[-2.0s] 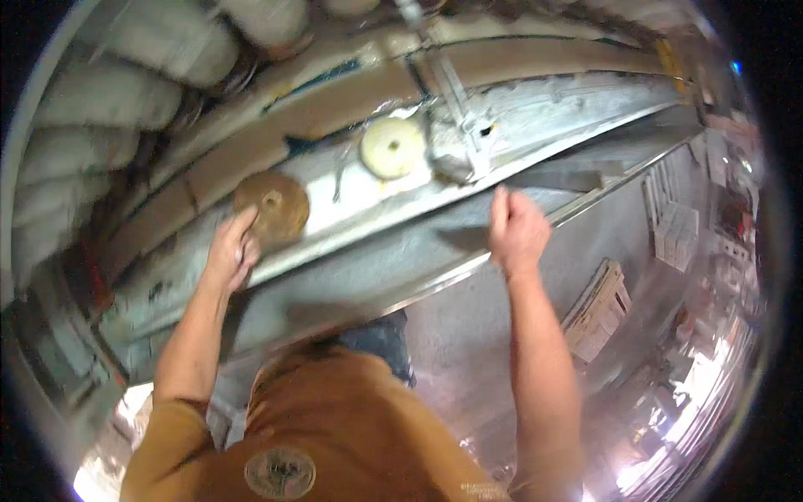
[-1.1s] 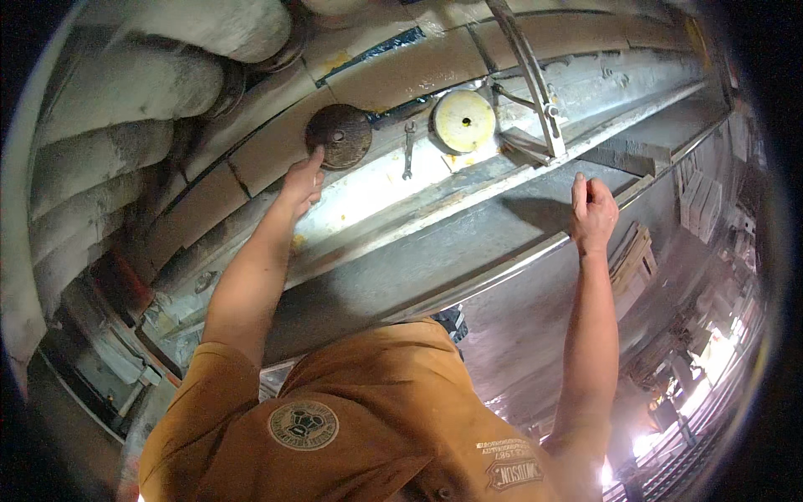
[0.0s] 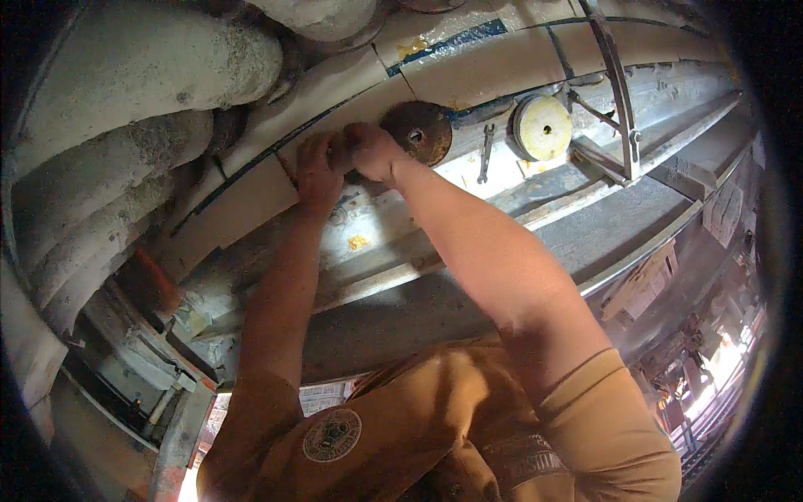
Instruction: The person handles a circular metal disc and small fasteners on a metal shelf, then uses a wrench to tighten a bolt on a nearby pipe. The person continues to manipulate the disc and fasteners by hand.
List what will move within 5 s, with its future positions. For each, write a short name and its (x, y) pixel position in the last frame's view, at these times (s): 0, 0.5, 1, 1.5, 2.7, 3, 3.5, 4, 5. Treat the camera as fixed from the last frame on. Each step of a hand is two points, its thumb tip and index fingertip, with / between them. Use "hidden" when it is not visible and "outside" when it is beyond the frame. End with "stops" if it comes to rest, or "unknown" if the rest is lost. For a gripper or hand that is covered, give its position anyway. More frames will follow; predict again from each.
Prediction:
rusty brown metal disc: (415, 134) (415, 134) (415, 134) (415, 134) (412, 137) (414, 135) (427, 165) (462, 222) (344, 248)
left hand: (337, 151)/(332, 136) (317, 159)/(311, 136) (271, 157)/(287, 133) (297, 161)/(285, 141) (314, 151)/(310, 153) (315, 153)/(311, 151) (291, 169)/(302, 176) (378, 210)/(411, 200) (334, 251)/(343, 237)
right hand: (340, 155)/(337, 147) (349, 150)/(338, 129) (366, 145)/(342, 122) (353, 137)/(346, 120) (431, 139)/(451, 113) (426, 138)/(444, 113) (448, 162)/(465, 156) (497, 219)/(505, 209) (371, 163)/(372, 153)

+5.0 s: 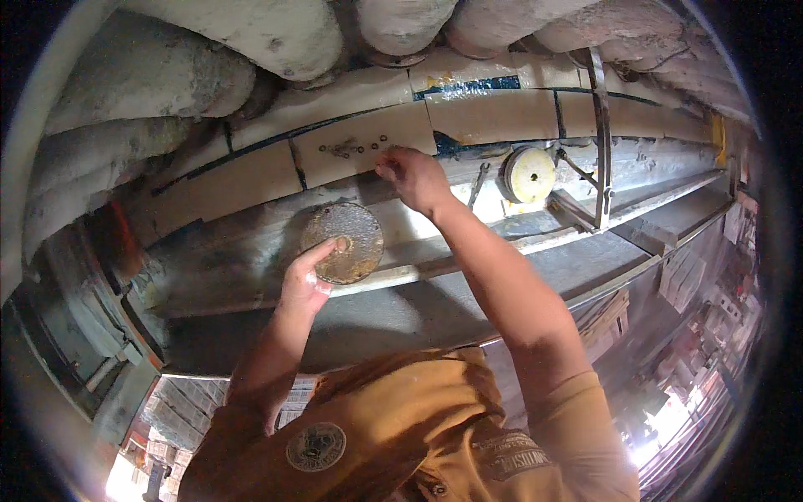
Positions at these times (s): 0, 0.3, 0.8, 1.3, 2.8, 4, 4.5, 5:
rusty brown metal disc: (341, 242) (324, 247) (338, 244) (415, 279) (414, 267) stops
left hand: (329, 243)/(339, 233) (311, 247)/(318, 236) (326, 246)/(332, 234) (412, 272)/(420, 254) (418, 284)/(427, 249) (419, 280)/(427, 245) (423, 281)/(427, 251) (421, 281)/(424, 252)
right hand: (382, 172)/(384, 164) (359, 154)/(356, 145) (389, 170)/(389, 158) (454, 267)/(458, 256) (452, 254)/(440, 272) (447, 263)/(448, 270) (450, 263)/(453, 269) (450, 259)/(437, 273)

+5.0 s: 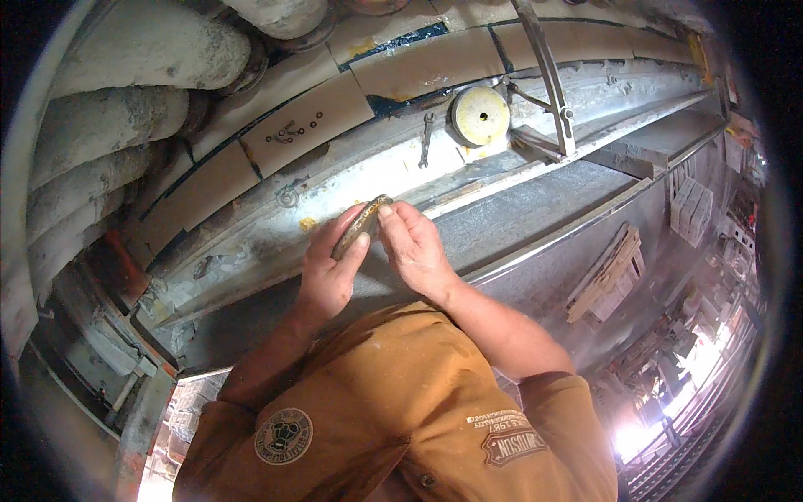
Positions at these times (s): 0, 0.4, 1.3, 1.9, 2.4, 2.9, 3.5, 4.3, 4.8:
rusty brown metal disc: (361, 226) (361, 225) (361, 224) (360, 228) (353, 235) (357, 241) (360, 197) (361, 151) (361, 151)
small steel bolt: hidden hidden hidden (379, 206) (385, 210) (399, 207) (415, 192) (507, 202) (505, 203)
left hand: (363, 240)/(361, 211) (363, 239)/(361, 208) (364, 235)/(363, 205) (365, 235)/(364, 208) (349, 231)/(352, 208) (337, 231)/(351, 217) (345, 188)/(355, 181) (329, 138)/(324, 133) (315, 117)/(315, 113)
right hand: (384, 212)/(379, 229) (385, 208)/(377, 234) (377, 216)/(387, 221) (379, 211)/(390, 229) (389, 221)/(399, 219) (402, 217)/(403, 212) (421, 203)/(420, 197) (508, 209)/(513, 204) (504, 209)/(510, 205)

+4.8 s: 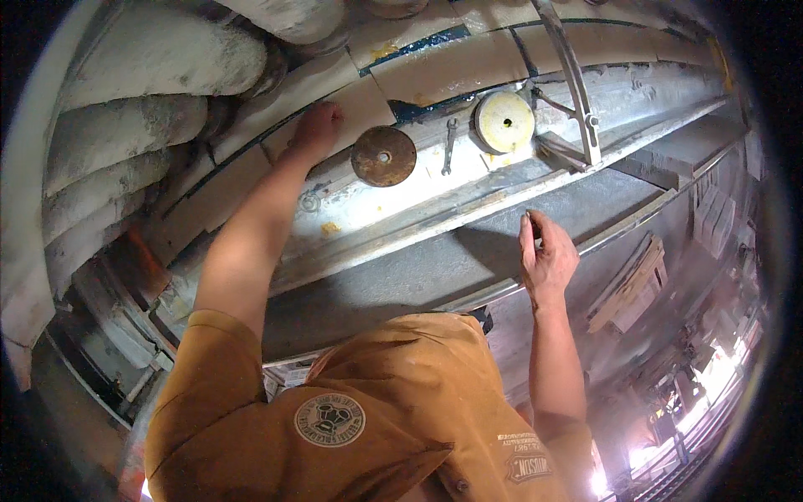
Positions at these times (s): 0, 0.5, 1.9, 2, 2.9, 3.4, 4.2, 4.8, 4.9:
small steel bolt: (528, 215) (526, 212) (427, 240) (427, 239) (421, 254) (452, 215) (442, 222) (435, 234) (435, 238)
left hand: (337, 121)/(337, 117) (333, 131)/(333, 126) (421, 244)/(419, 233) (421, 247)/(419, 238) (414, 239)/(415, 241) (447, 204)/(448, 213) (410, 204)/(412, 204) (424, 224)/(427, 223) (424, 226)/(429, 225)
right hand: (527, 221)/(533, 216) (526, 221)/(532, 215) (436, 248)/(438, 241) (435, 249)/(438, 240) (417, 262)/(433, 249) (446, 219)/(460, 213) (439, 230)/(444, 218) (435, 244)/(438, 230) (439, 246)/(439, 231)

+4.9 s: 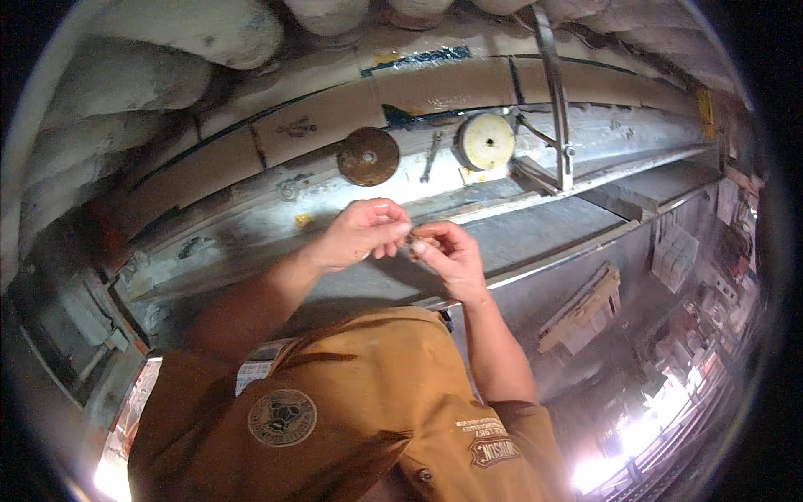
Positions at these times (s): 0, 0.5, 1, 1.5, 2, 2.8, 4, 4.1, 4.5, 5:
small steel bolt: (413, 238) (498, 239) (493, 236) (494, 234) (413, 247) (407, 237) (402, 243) stops
left hand: (404, 226)/(408, 226) (306, 157)/(303, 154) (295, 139)/(293, 134) (295, 137)/(293, 131) (363, 212)/(365, 204) (392, 235)/(398, 228) (398, 250)/(404, 237) (396, 251)/(401, 236) (394, 250)/(399, 236) (387, 248)/(389, 233)
right hand: (416, 246)/(417, 233) (494, 246)/(500, 242) (492, 242)/(499, 238) (492, 240)/(498, 236) (414, 256)/(417, 248) (414, 248)/(414, 236) (415, 250)/(416, 235) (414, 251)/(416, 235) (414, 247)/(415, 232) (412, 256)/(412, 249)

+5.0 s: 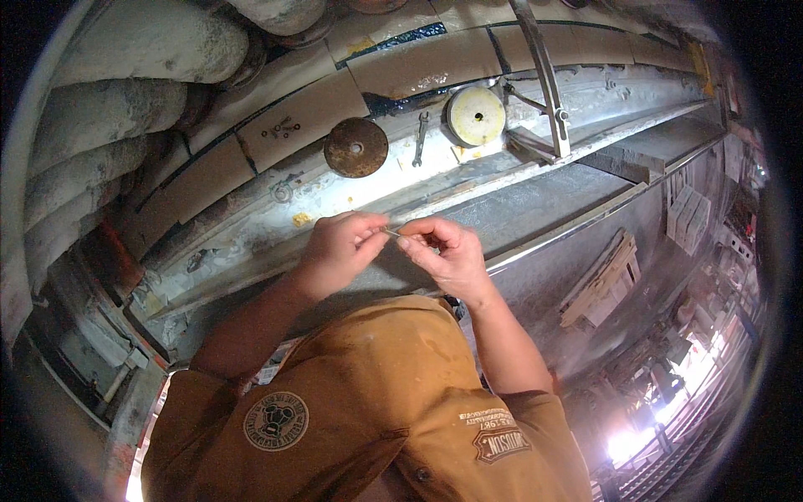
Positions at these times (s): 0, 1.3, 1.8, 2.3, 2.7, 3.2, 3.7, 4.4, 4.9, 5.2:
rusty brown metal disc: (355, 148) (355, 148) (355, 148) (354, 148) (345, 146) (360, 121) (442, 73) (449, 34) (452, 10) (447, 5)
small steel bolt: (394, 233) (385, 231) (460, 215) (525, 202) (526, 199) (515, 199) hidden hidden hidden hidden
left hand: (381, 238)/(381, 221) (377, 235)/(379, 221) (343, 165)/(331, 164) (346, 155)/(337, 162) (332, 151)/(331, 142) (308, 122)/(328, 107) (389, 66)/(406, 54) (425, 58)/(419, 43) (420, 16)/(430, 11) (420, 15)/(429, 11)
right hand: (405, 243)/(405, 235) (391, 234)/(394, 222) (467, 218)/(473, 210) (526, 208)/(533, 203) (524, 207)/(531, 202) (510, 210)/(519, 205) (501, 227)/(512, 222) (621, 162)/(625, 161) stops

